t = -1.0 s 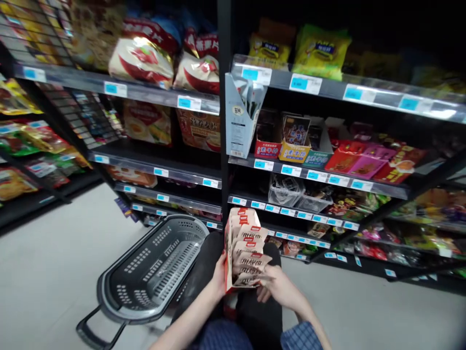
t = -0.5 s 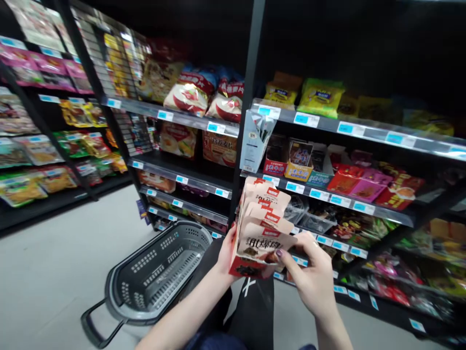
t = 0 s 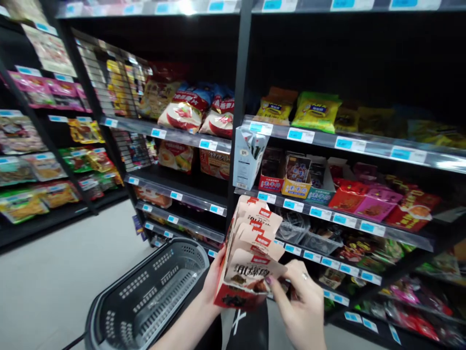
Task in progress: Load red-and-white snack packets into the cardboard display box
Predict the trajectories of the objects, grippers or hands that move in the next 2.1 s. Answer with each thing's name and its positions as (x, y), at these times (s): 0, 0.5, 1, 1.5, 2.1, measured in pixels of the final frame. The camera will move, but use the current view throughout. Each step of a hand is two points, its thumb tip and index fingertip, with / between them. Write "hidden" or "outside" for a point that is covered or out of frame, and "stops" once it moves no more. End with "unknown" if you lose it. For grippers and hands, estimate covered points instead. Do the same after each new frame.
red cardboard display box of snack packets: (244, 262) (257, 261) (257, 257) (253, 261) (256, 267)
red-and-white snack packet: (251, 275) (275, 250) (267, 237) (273, 240) (351, 254)
left hand: (232, 246)/(254, 249) (248, 241)/(269, 246) (244, 235)/(264, 236) (240, 237)/(261, 237) (242, 249)/(263, 253)
right hand: (273, 276)/(274, 283) (293, 251)/(294, 259) (284, 234)/(286, 235) (295, 239)/(296, 236) (359, 229)/(328, 222)

